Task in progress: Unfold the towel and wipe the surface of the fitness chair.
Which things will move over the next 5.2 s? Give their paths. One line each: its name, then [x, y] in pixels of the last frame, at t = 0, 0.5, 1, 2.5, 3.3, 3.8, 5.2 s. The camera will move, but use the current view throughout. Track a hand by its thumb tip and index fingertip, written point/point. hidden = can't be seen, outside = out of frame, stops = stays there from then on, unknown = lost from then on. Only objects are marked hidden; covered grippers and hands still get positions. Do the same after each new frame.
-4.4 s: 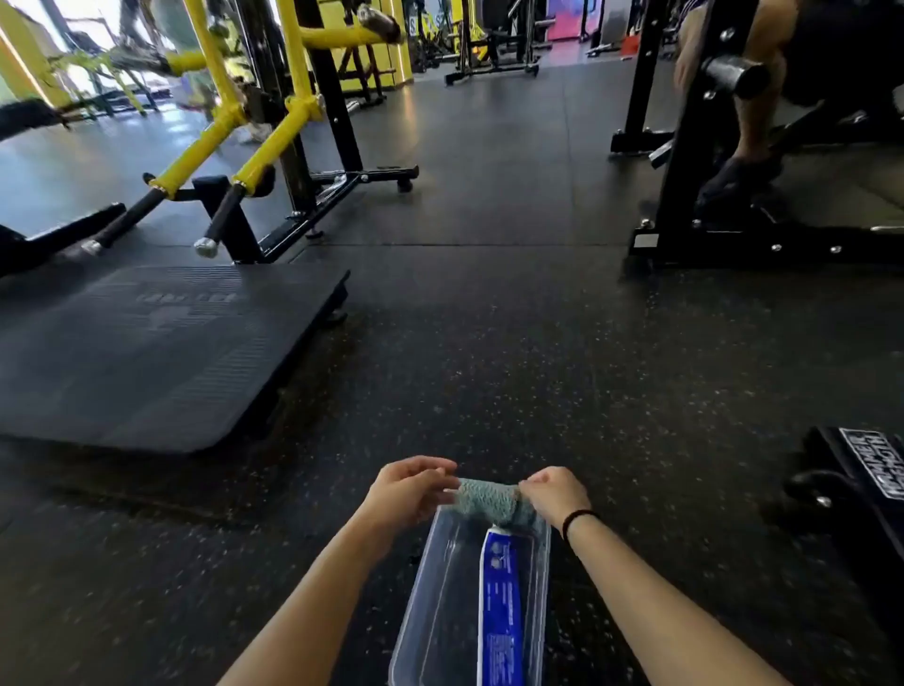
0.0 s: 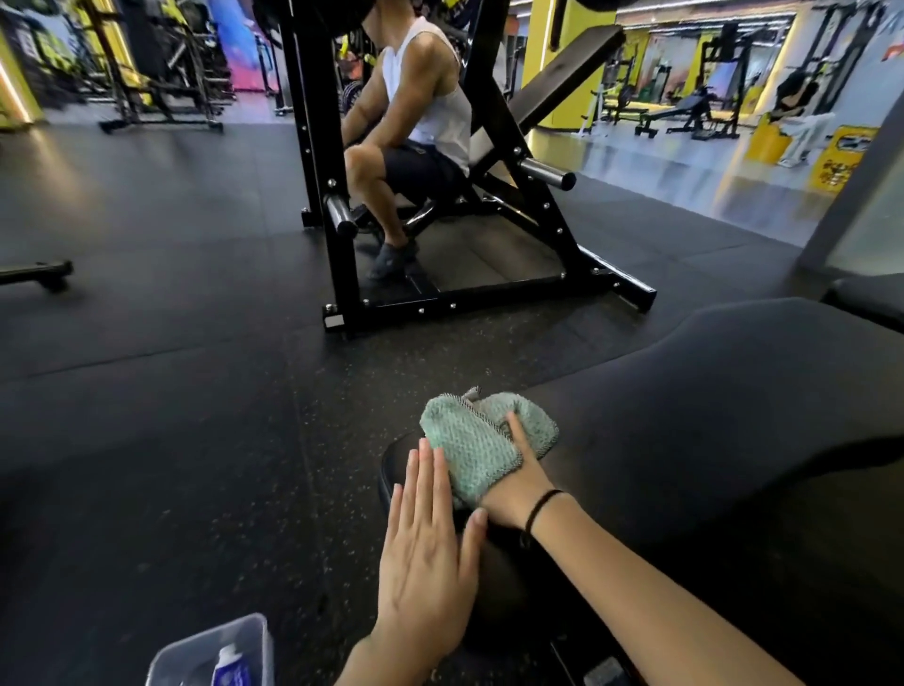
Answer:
green towel: [484, 440] [508, 469] [535, 500] [608, 407] [647, 367] [698, 458] [702, 343]
left hand: [480, 510]/[437, 445] [475, 518]/[425, 445] [477, 529]/[431, 445] [579, 473]/[552, 436] [650, 432]/[622, 380] [627, 452]/[605, 423] [735, 399]/[701, 361]

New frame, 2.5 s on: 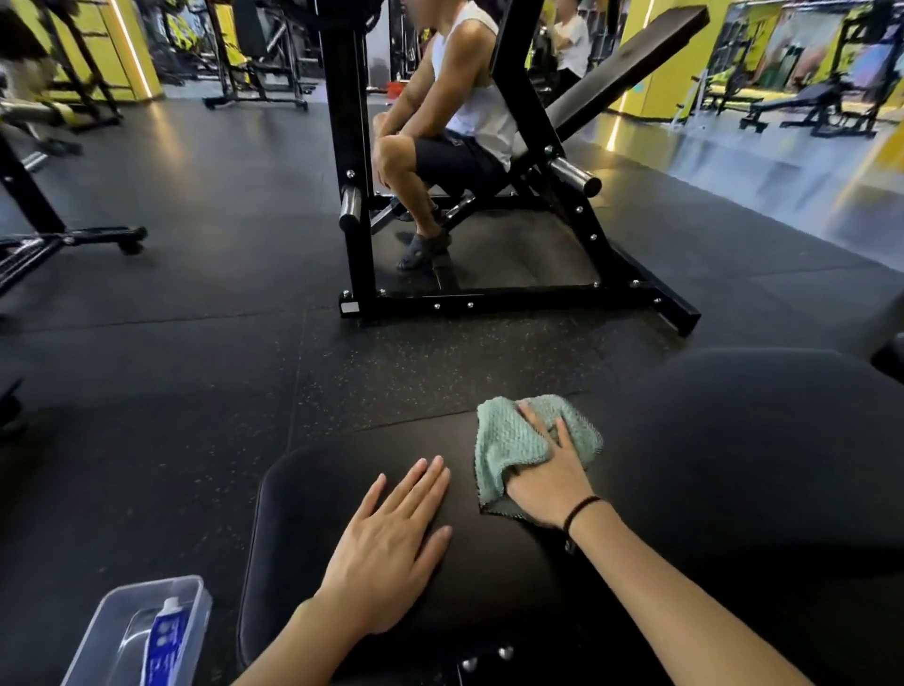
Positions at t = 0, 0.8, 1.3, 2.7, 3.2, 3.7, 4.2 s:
green towel: [530, 450] [592, 412] [601, 528] [680, 391] [739, 505] [697, 385] [683, 475]
left hand: [445, 521]/[443, 474] [526, 494]/[532, 427] [523, 505]/[521, 467] [657, 470]/[642, 418] [636, 487]/[623, 449] [637, 481]/[622, 445] [648, 465]/[638, 416]
right hand: [500, 462]/[486, 425] [556, 414]/[561, 379] [561, 539]/[554, 506] [649, 391]/[642, 362] [713, 549]/[687, 500] [666, 380]/[663, 353] [648, 509]/[631, 478]

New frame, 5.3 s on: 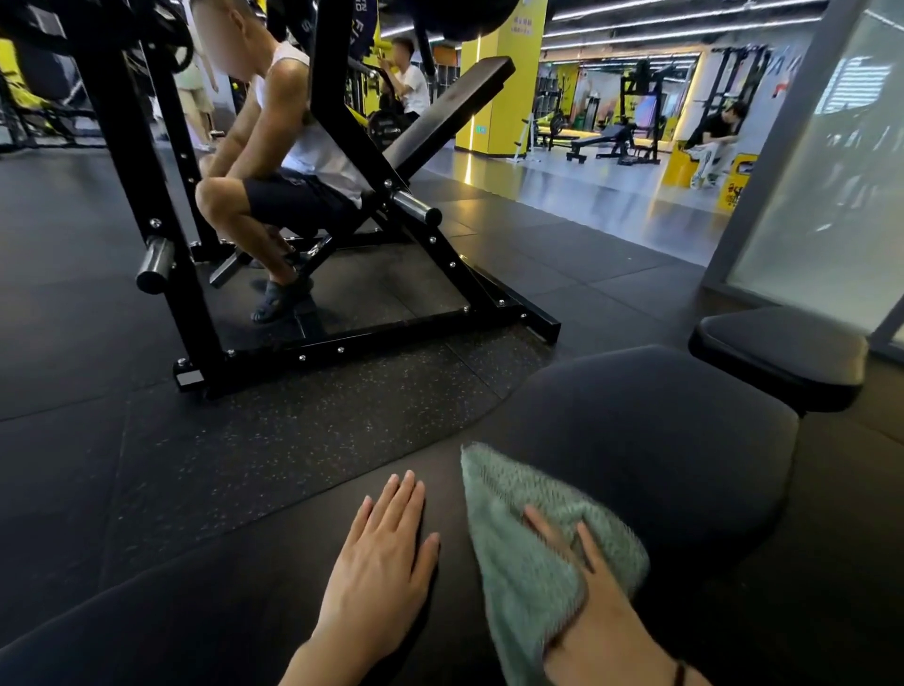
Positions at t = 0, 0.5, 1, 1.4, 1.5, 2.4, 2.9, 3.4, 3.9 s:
green towel: [541, 554] [509, 419] [567, 535] [523, 574] [528, 524] [539, 465] [554, 434] [564, 474] [541, 479]
left hand: [436, 534]/[418, 489] [434, 529]/[420, 467] [432, 537]/[415, 461] [430, 488]/[426, 455] [453, 494]/[455, 467] [457, 413]/[468, 362] [476, 378]/[477, 397] [540, 384]/[559, 441] [535, 432]/[537, 453]
right hand: [495, 590]/[484, 511] [481, 418]/[474, 383] [542, 603]/[520, 561] [522, 534]/[490, 545] [567, 491]/[514, 485] [600, 495]/[610, 395] [607, 377]/[646, 404] [557, 447]/[549, 430] [572, 413]/[557, 446]

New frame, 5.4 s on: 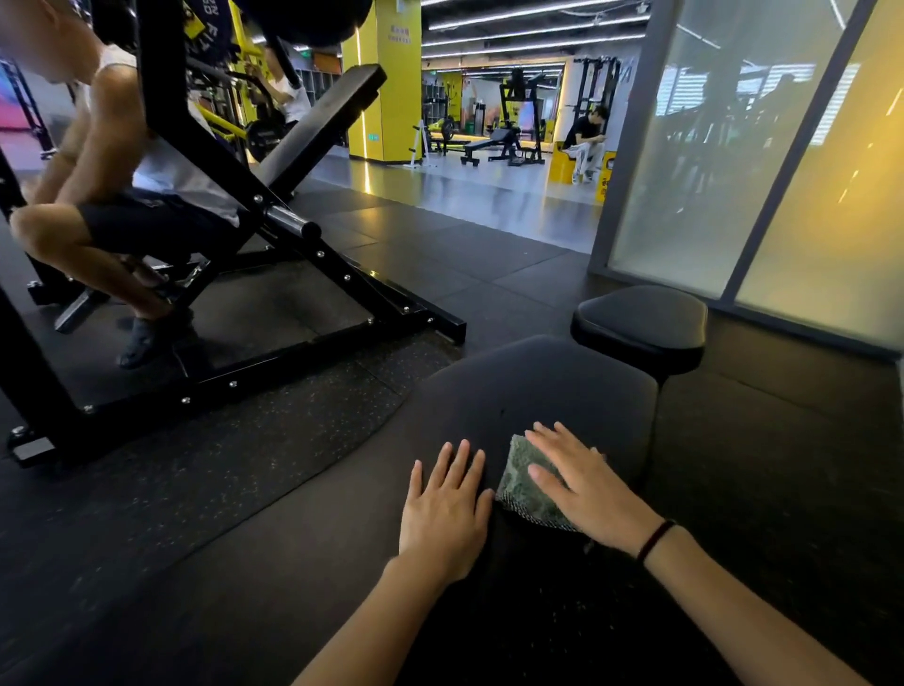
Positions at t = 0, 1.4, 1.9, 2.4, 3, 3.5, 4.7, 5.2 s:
green towel: [541, 484] [463, 367] [590, 450] [502, 353] [633, 420] [539, 337] [562, 340] [627, 392]
left hand: [492, 485]/[481, 439] [494, 416]/[472, 382] [510, 417]/[474, 386] [510, 412]/[477, 381] [511, 413]/[481, 384] [552, 400]/[532, 371] [553, 399]/[534, 369] [566, 396]/[536, 368]
right hand: [526, 465]/[524, 430] [450, 366]/[435, 351] [594, 464]/[553, 455] [480, 377]/[466, 352] [645, 449]/[606, 432] [523, 344]/[512, 331] [544, 363]/[532, 340] [651, 477]/[598, 404]

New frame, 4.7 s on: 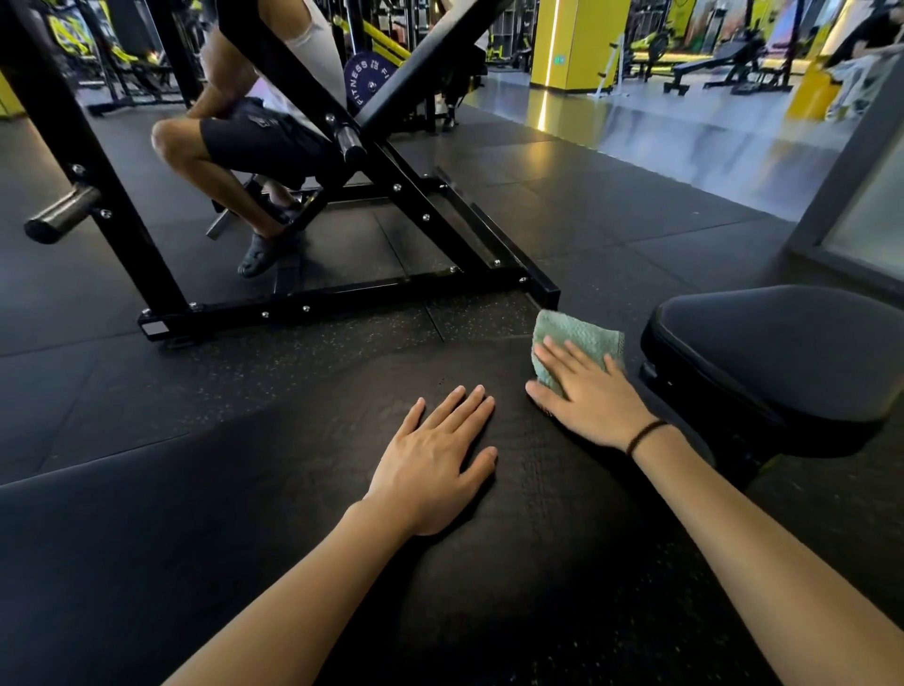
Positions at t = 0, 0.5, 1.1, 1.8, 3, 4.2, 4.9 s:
green towel: [576, 351] [613, 475] [613, 479] [593, 443] [532, 536] [574, 482] [629, 418]
left hand: [494, 442]/[493, 387] [497, 448]/[496, 386] [496, 449]/[494, 387] [495, 439]/[491, 381] [482, 422]/[475, 366] [478, 423]/[472, 373] [598, 378]/[578, 331]
right hand: [528, 381]/[537, 340] [572, 644]/[565, 474] [574, 478]/[577, 408] [535, 417]/[544, 372] [458, 513]/[460, 491] [522, 449]/[534, 401] [608, 349]/[588, 336]

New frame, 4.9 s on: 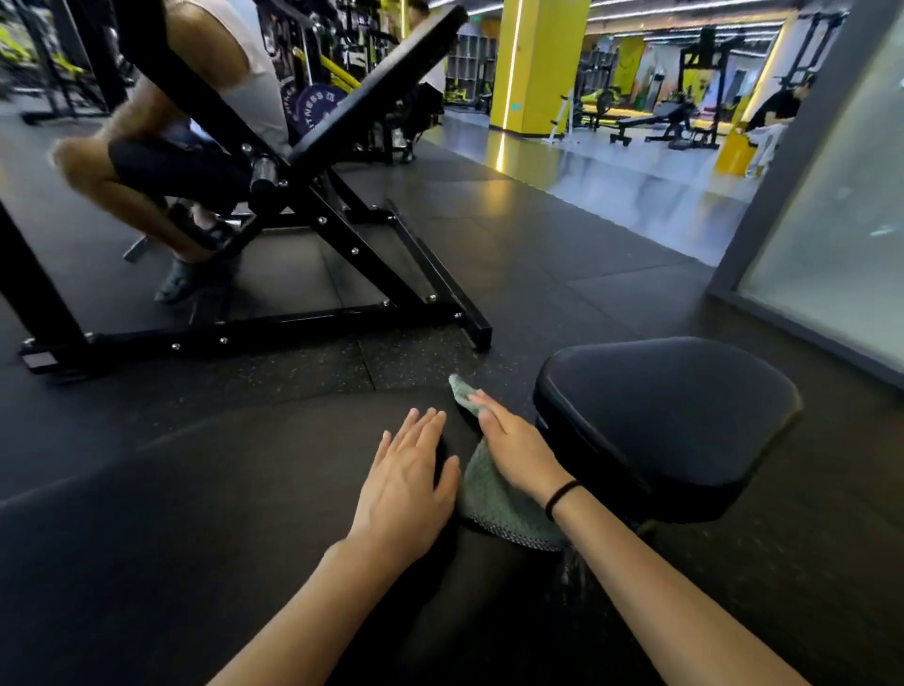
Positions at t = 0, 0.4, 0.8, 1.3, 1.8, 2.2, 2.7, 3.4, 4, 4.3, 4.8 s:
green towel: [501, 481] [564, 363] [605, 359] [644, 332] [627, 355] [709, 353] [636, 387] [707, 455] [643, 355] [744, 440] [669, 344]
left hand: [454, 444]/[440, 391] [528, 367]/[519, 384] [575, 341]/[584, 348] [616, 321]/[633, 289] [599, 316]/[618, 343] [592, 381]/[577, 359] [617, 404]/[574, 377] [653, 394]/[599, 359] [679, 406]/[629, 365] [695, 393]/[657, 354] [690, 396]/[664, 355]
right hand: [480, 407]/[467, 390] [597, 323]/[552, 324] [610, 313]/[603, 302] [686, 312]/[667, 284] [718, 325]/[634, 324] [690, 364]/[701, 350] [614, 401]/[574, 372] [689, 470]/[649, 439] [620, 353]/[603, 329] [726, 444]/[686, 421] [649, 336]/[634, 320]

